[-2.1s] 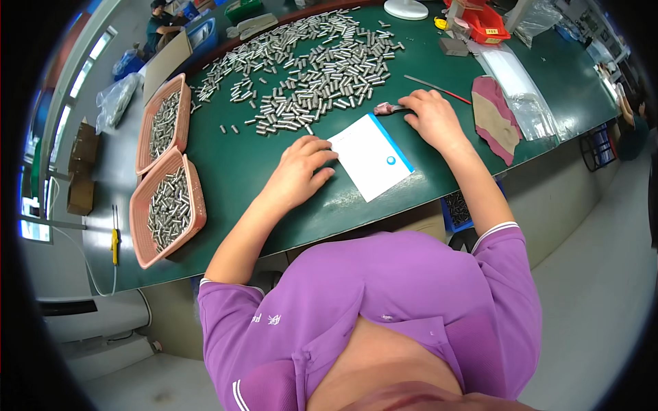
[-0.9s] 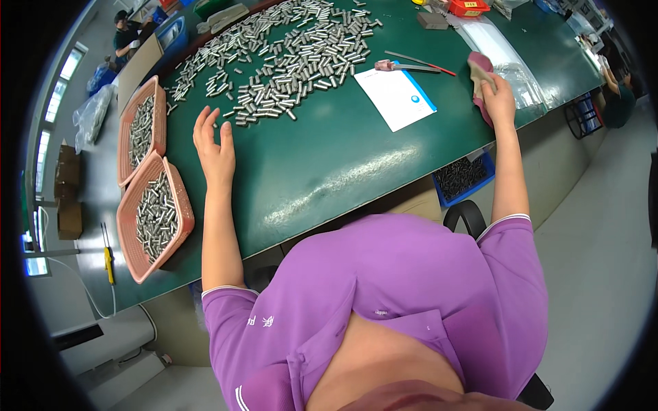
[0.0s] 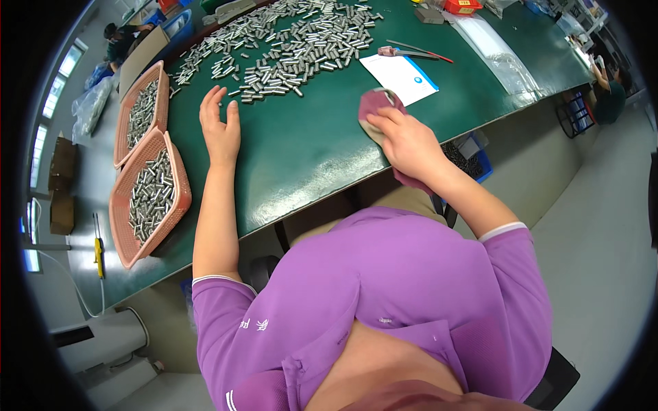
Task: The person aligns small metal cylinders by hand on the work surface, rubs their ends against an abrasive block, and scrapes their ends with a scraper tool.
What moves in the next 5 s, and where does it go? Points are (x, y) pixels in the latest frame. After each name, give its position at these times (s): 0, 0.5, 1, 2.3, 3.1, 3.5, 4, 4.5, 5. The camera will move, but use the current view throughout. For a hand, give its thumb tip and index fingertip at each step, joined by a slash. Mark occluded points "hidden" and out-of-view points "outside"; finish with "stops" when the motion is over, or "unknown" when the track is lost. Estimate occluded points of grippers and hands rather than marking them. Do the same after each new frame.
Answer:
pink and beige cloth: (386, 123) (494, 79) (468, 70) stops
left hand: (233, 103)/(225, 89) (246, 114)/(232, 89) (244, 115)/(226, 85) (238, 116)/(225, 96) (287, 125)/(276, 84) (285, 125)/(276, 80) stops
right hand: (385, 137)/(373, 120) (496, 68)/(495, 53) (301, 58)/(294, 55) (450, 24)/(449, 14) (322, 97)/(311, 95) (310, 101)/(297, 89) (311, 101)/(298, 93) (327, 55)/(325, 49) (306, 100)/(302, 94)

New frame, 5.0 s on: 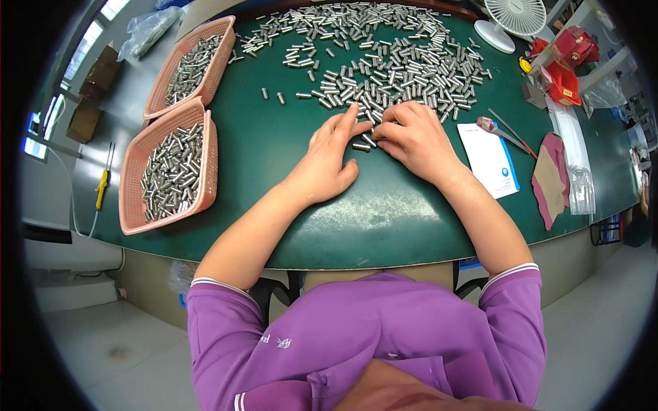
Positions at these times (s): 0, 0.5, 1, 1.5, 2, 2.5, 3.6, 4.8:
bunch of four small metal cylinders: hidden hidden (377, 147) (372, 156) (375, 155) (375, 174) (398, 170) (374, 170)
left hand: (347, 163)/(355, 103) (340, 155)/(350, 98) (346, 155)/(361, 106) (351, 154)/(362, 106) (348, 153)/(366, 111) (358, 180)/(372, 126) (356, 177)/(380, 128) (362, 183)/(377, 133)
right hand: (384, 142)/(383, 135) (413, 111)/(420, 105) (400, 151)/(398, 138) (384, 152)/(384, 142) (389, 146)/(389, 139) (398, 171)/(379, 165) (432, 165)/(409, 145) (391, 185)/(385, 160)

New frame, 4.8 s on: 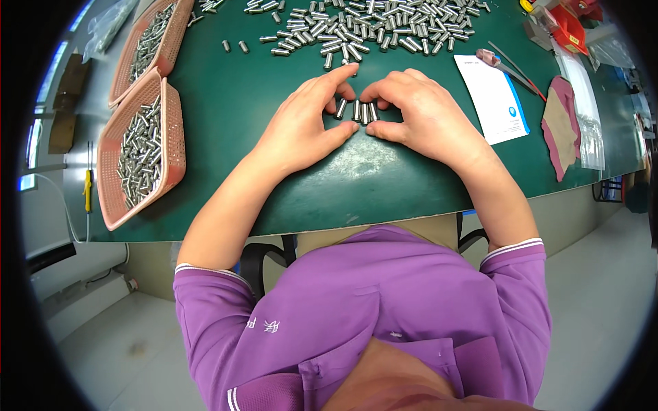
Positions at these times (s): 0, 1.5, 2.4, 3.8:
bunch of four small metal cylinders: (358, 111) (360, 119) (361, 124) (316, 88)
left hand: (345, 127)/(356, 67) (351, 135)/(362, 72) (353, 140)/(362, 88) (309, 42)/(324, 84)
right hand: (379, 126)/(369, 98) (374, 131)/(372, 112) (376, 134)/(366, 112) (390, 83)/(380, 60)

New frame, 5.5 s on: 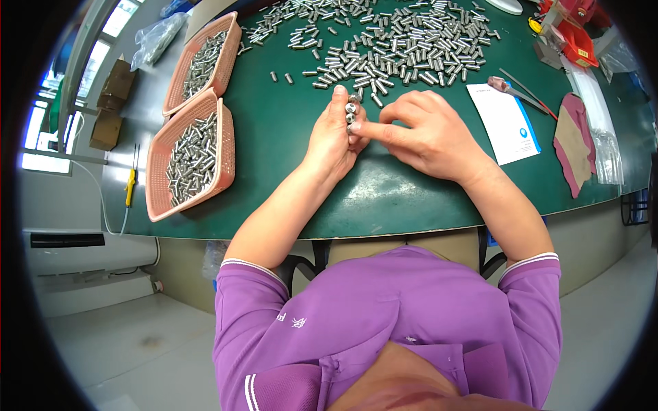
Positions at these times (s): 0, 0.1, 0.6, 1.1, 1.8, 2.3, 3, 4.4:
white paper pad with blue edge: (504, 123) (504, 123) (504, 123) (504, 123) (481, 136) (476, 160) (489, 169) (489, 169)
metal scraper with pink wrapped handle: (514, 94) (514, 94) (514, 94) (514, 94) (514, 94) (483, 103) (492, 60) (472, 104)
bunch of four small metal cylinders: (352, 114) (352, 114) (380, 116) (382, 109) (413, 119) (434, 145) (423, 143) (421, 145)
left hand: (337, 83)/(355, 109) (335, 84)/(353, 107) (371, 100)/(380, 106) (376, 103)/(376, 100) (413, 116)/(413, 108) (421, 153)/(435, 147) (415, 133)/(420, 124) (416, 133)/(415, 126)
right hand: (390, 139)/(360, 130) (387, 142)/(362, 131) (377, 135)/(374, 101) (389, 117)/(380, 89) (463, 163)/(474, 130) (483, 130)/(487, 100) (502, 67)/(495, 48) (481, 56)/(453, 77)

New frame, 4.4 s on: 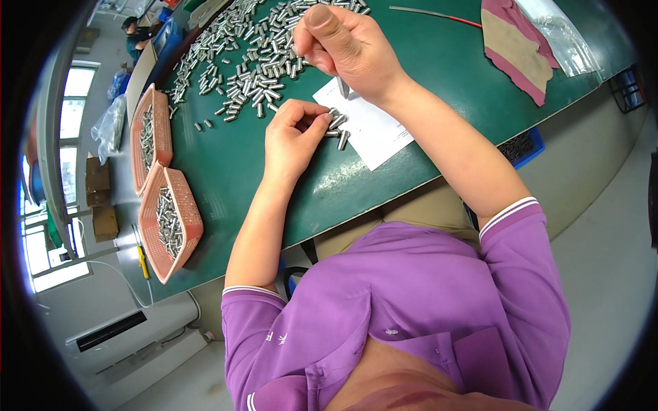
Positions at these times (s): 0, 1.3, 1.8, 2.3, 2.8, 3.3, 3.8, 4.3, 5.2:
metal scraper with pink wrapped handle: (337, 68) (341, 69) (331, 78) (345, 76) (344, 79) (342, 82) (337, 81) (348, 75) (339, 87)
left hand: (326, 118)/(322, 112) (324, 115)/(319, 112) (325, 115)/(320, 113) (331, 122)/(325, 118) (332, 122)/(325, 123) (333, 121)/(327, 123) (333, 120)/(326, 123) (339, 142)/(323, 130) (329, 136)/(325, 122)
right hand: (292, 24)/(301, 56) outside/(326, 49) (307, 12)/(306, 63) (327, 0)/(325, 54) (325, 7)/(320, 60) (333, 5)/(325, 59) (321, 12)/(319, 63) (331, 3)/(330, 55) (310, 18)/(318, 68)

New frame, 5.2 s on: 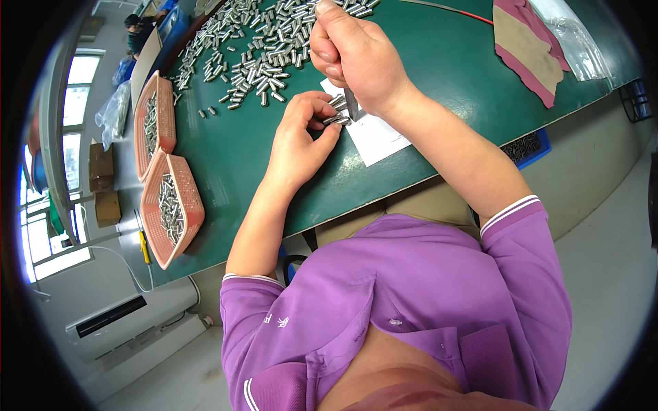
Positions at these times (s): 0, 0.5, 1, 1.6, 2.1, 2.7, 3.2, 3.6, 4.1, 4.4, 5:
metal scraper with pink wrapped handle: (343, 78) (356, 63) (344, 68) (349, 70) (347, 68) (351, 64) (356, 78) (350, 83) (367, 57) (388, 56) (394, 57)
left hand: (333, 126)/(329, 112) (326, 120)/(327, 110) (328, 118)/(325, 106) (340, 118)/(332, 114) (340, 116)/(332, 116) (341, 121)/(331, 115) (342, 128)/(334, 121) (342, 128)/(335, 123) (338, 129)/(331, 111) (334, 133)/(333, 98) (332, 147)/(326, 104)
right hand: (316, 7)/(323, 59) outside/(332, 46) outside/(329, 50) outside/(336, 52) outside/(336, 52) outside/(335, 46) (347, 2)/(341, 60) (343, 7)/(337, 65) (318, 36)/(340, 50) (340, 60)/(349, 63) (370, 99)/(353, 99)

